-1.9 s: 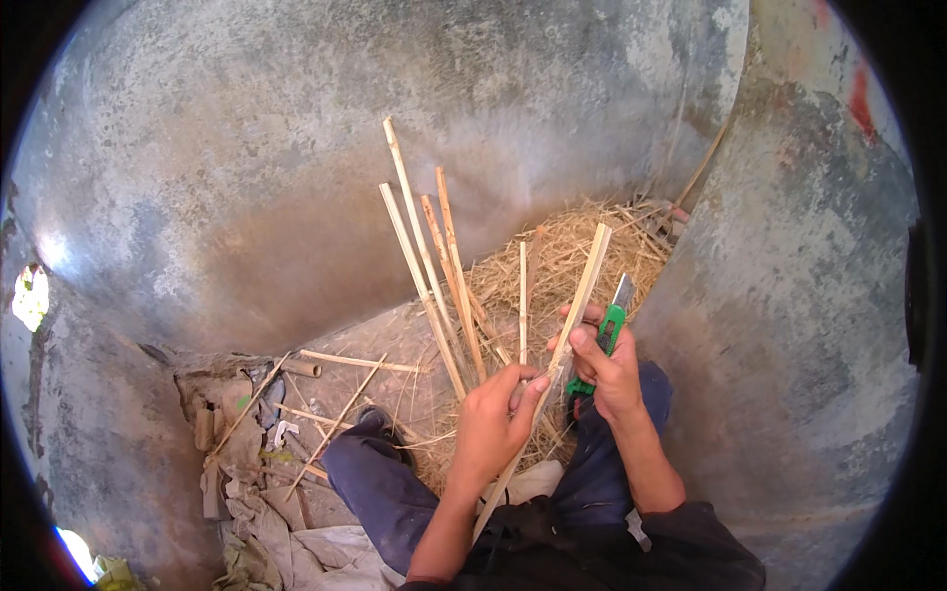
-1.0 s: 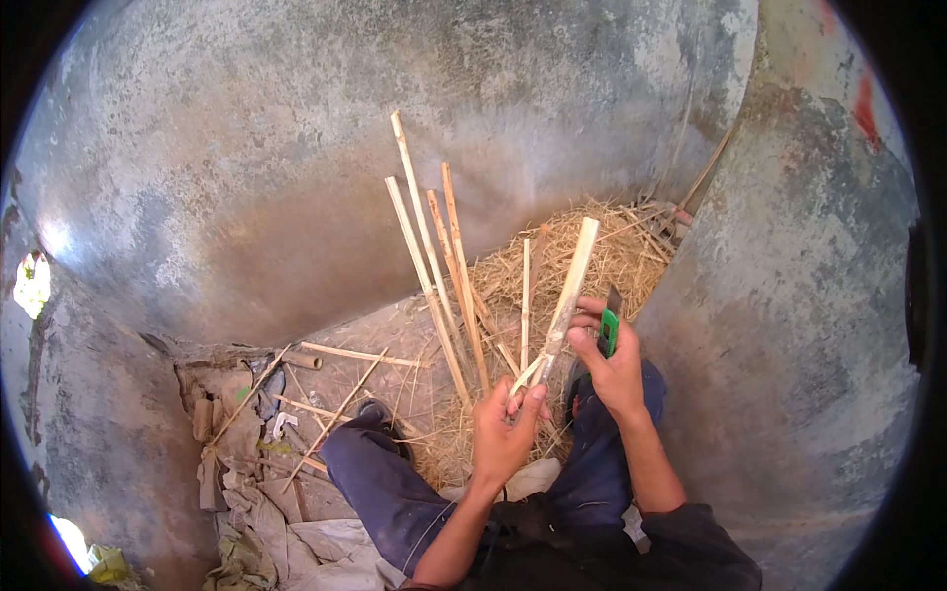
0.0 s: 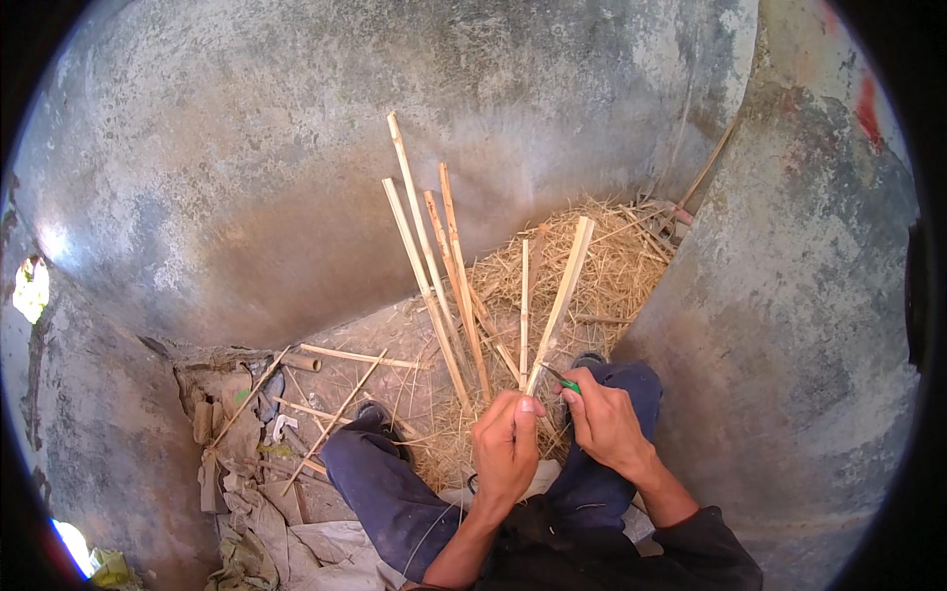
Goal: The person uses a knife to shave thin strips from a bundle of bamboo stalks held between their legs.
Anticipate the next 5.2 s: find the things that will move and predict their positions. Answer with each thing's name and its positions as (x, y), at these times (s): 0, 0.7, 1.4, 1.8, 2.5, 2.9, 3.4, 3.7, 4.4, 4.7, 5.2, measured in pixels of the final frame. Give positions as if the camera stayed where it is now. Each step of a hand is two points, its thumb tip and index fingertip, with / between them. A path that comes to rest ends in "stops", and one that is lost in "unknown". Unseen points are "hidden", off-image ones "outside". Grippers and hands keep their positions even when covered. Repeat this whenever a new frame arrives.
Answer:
long pale bamboo strip: (537, 369) (539, 375) (537, 381) (539, 372) (552, 373) (529, 357) (500, 327) (499, 340) (498, 344) (494, 356) (506, 357)
green utility knife: (571, 386) (571, 384) (567, 365) (589, 338) (602, 327) (580, 296) (552, 288) (545, 324) (537, 330) (533, 335) (551, 333)
left hand: (527, 400)/(538, 410) (550, 404)/(547, 410) (557, 400)/(554, 403) (515, 375)/(544, 386) (478, 345)/(458, 343) (513, 407)/(531, 430) (486, 394)/(478, 410) (482, 395)/(470, 409) (486, 398)/(474, 410) (481, 406)/(481, 422) (498, 400)/(483, 411)
right hand: (570, 395)/(564, 379) (572, 397)/(581, 389) (566, 385)/(578, 375) (568, 343)/(566, 324) (576, 331)/(574, 307) (556, 300)/(546, 278) (520, 305)/(513, 262) (533, 334)/(532, 314) (526, 339)/(532, 320) (516, 347)/(519, 334) (531, 336)/(533, 319)

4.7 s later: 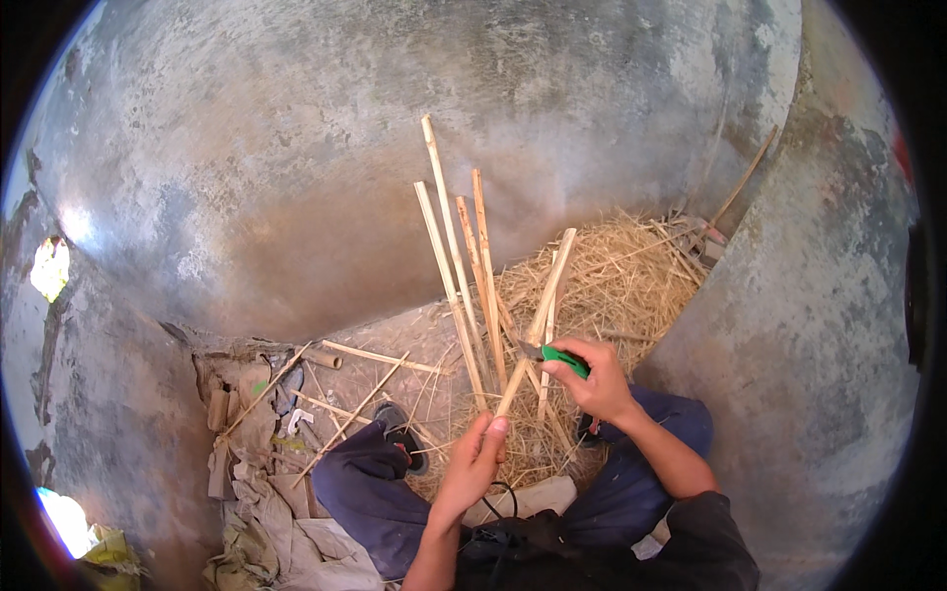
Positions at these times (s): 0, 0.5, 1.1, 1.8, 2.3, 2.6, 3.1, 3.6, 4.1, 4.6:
long pale bamboo strip: (518, 374) (530, 375) (535, 385) (516, 376) (517, 381) (516, 383) (518, 383) (512, 386) (507, 382) (512, 372)
green utility knife: (559, 356) (577, 354) (590, 350) (547, 374) (554, 361) (552, 358) (554, 368) (551, 359) (539, 377) (556, 352)
left hand: (501, 424)/(500, 439) (518, 418)/(502, 428) (521, 422)/(511, 432) (508, 415)/(498, 424) (508, 423)/(494, 429) (505, 424)/(496, 439) (499, 415)/(505, 443) (497, 423)/(498, 442) (491, 413)/(497, 444) (501, 418)/(503, 442)
right hand: (542, 368)/(545, 354) (557, 356)/(560, 339) (562, 357)/(566, 357) (538, 383)/(547, 369) (544, 370)/(552, 355) (541, 365)/(552, 352) (541, 376)/(543, 368) (539, 366)/(547, 354) (527, 386)/(535, 369) (545, 359)/(555, 346)

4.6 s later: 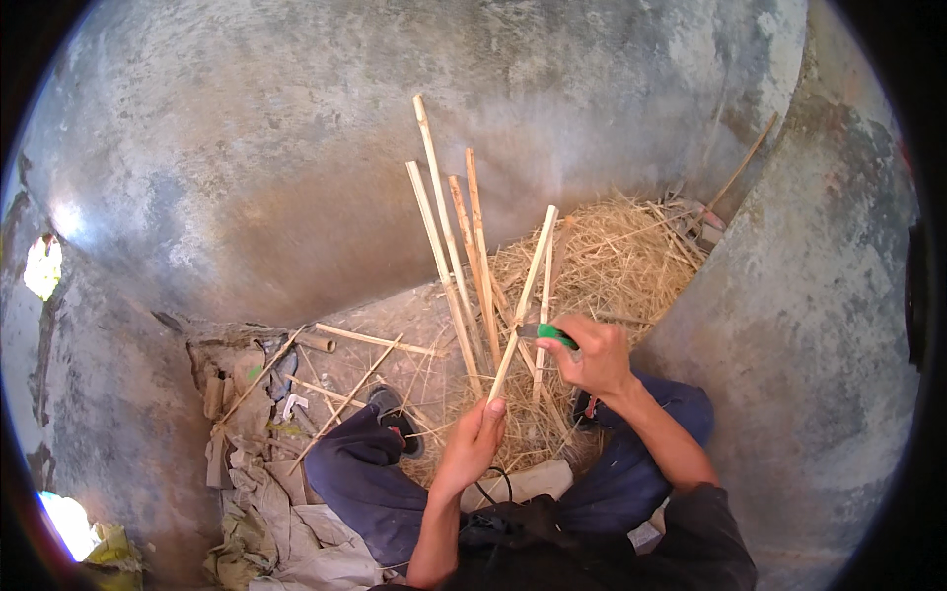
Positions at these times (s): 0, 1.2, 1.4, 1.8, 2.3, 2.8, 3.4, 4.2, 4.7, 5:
long pale bamboo strip: (507, 355) (507, 360) (502, 359) (526, 367) (537, 375) (535, 372) (530, 374) (520, 364) stops
green utility knife: (553, 334) (540, 348) (563, 343) (576, 349) (590, 327) (597, 313) (609, 309) (592, 337) (575, 343) (561, 365)
left hand: (497, 401)/(499, 426) (495, 399)/(497, 426) (496, 396)/(492, 414) (518, 408)/(505, 416) (525, 413)/(519, 426) (516, 410)/(516, 438) (522, 414)/(517, 416) (546, 362)/(529, 368) (542, 377)/(536, 377) (546, 387)/(540, 381)
right hand: (542, 341)/(552, 328) (543, 333)/(533, 366) (540, 350)/(542, 338) (548, 347)/(542, 326) (552, 340)/(555, 335) (569, 322)/(562, 326) (581, 312)/(573, 291) (551, 355)/(542, 347) (575, 347)/(563, 354) (555, 373)/(555, 365)

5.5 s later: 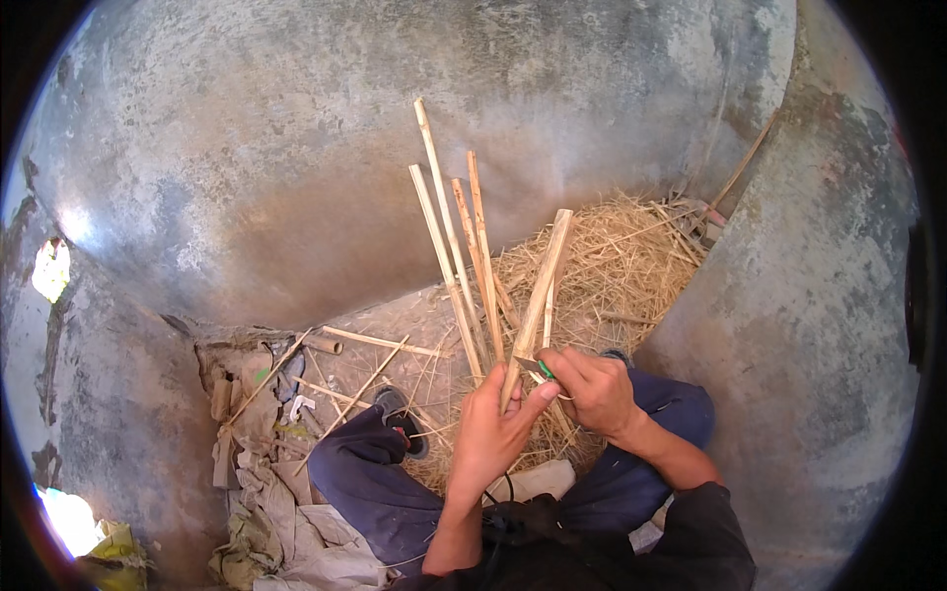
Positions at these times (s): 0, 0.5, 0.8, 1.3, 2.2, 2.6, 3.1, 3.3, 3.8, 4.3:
long pale bamboo strip: (518, 359) (508, 358) (516, 360) (517, 359) (514, 355) (511, 353) (502, 353) stops
green utility knife: (546, 369) (560, 361) (545, 370) (546, 372) (544, 363) (538, 360) (525, 356) (525, 354) (522, 354) (555, 333)
left hand: (549, 384)/(530, 386) (536, 382)/(523, 378) (525, 380)/(517, 383) (524, 375)/(512, 388) (527, 366)/(508, 378) (521, 362)/(505, 376) (512, 363)/(496, 376) (512, 362)/(496, 374) (511, 361)/(497, 376) (489, 357)/(503, 384)
right hand: (547, 379)/(542, 356) (550, 371)/(548, 355) (539, 378)/(540, 365) (540, 380)/(541, 367) (539, 373)/(548, 364) (537, 367)/(547, 361) (528, 366)/(534, 353) (526, 364)/(532, 351) (520, 367)/(524, 349) (546, 342)/(537, 352)

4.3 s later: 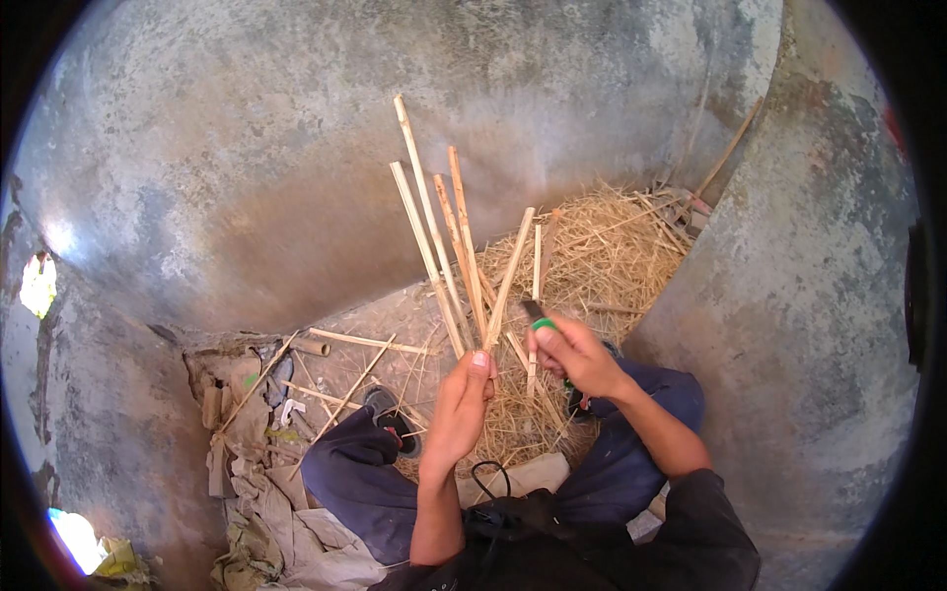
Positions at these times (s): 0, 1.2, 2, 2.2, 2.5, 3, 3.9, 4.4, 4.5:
long pale bamboo strip: (488, 346) (514, 358) (518, 365) (517, 368) (515, 367) (531, 338) (527, 317) (521, 332) (521, 349)
green utility knife: (545, 327) (568, 325) (573, 317) (576, 316) (574, 317) (593, 290) (521, 394) (550, 347) (573, 314)
left hand: (478, 354)/(494, 380) (497, 344)/(527, 378) (503, 360)/(532, 361) (475, 349)/(478, 332) (447, 370)/(425, 343) (488, 442)/(503, 436) (494, 415)/(501, 421) (489, 425)/(503, 427) (489, 431)/(503, 434)
right hand: (536, 336)/(527, 347) (528, 351)/(538, 317) (538, 337)/(548, 303) (538, 336)/(551, 303) (537, 336)/(550, 304) (577, 300)/(572, 292) (511, 408)/(521, 386) (540, 352)/(551, 334) (553, 332)/(564, 314)

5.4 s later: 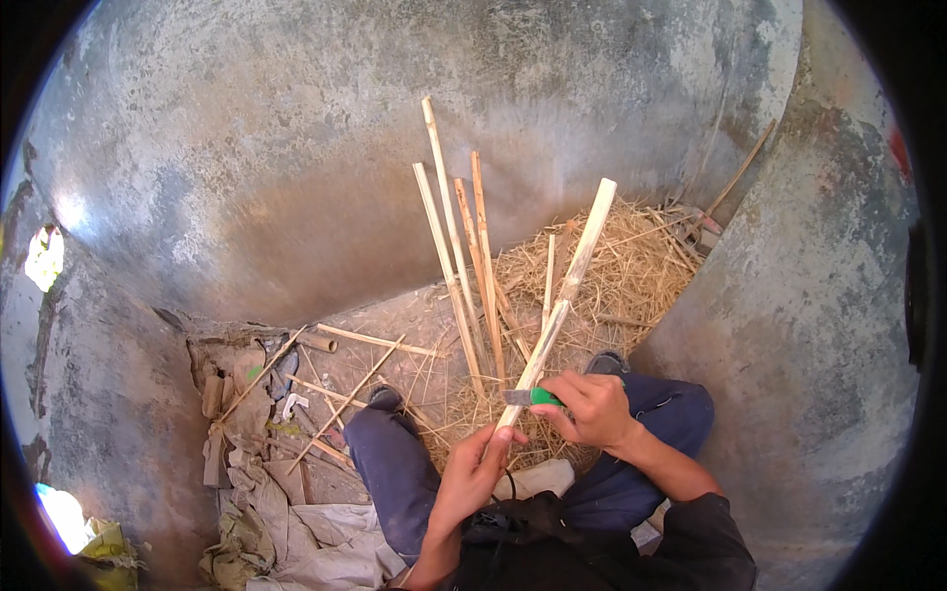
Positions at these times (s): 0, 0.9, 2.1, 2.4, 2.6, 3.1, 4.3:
long pale bamboo strip: (545, 343) (539, 343) (499, 379) (513, 402) (523, 413) (544, 406) (527, 342)
green utility knife: (545, 397) (539, 400) (579, 409) (577, 403) (582, 400) (611, 380) (600, 330)
left hand: (506, 429)/(523, 442) (504, 425)/(512, 445) (471, 454)/(483, 470) (479, 474)/(489, 487) (489, 480)/(499, 492) (505, 471)/(512, 483) (492, 424)/(502, 443)
right hand: (535, 407)/(546, 387) (527, 411)/(539, 393) (550, 412)/(556, 398) (537, 402)/(556, 363) (545, 391)/(555, 372) (579, 369)/(586, 370) (593, 338)/(594, 330)

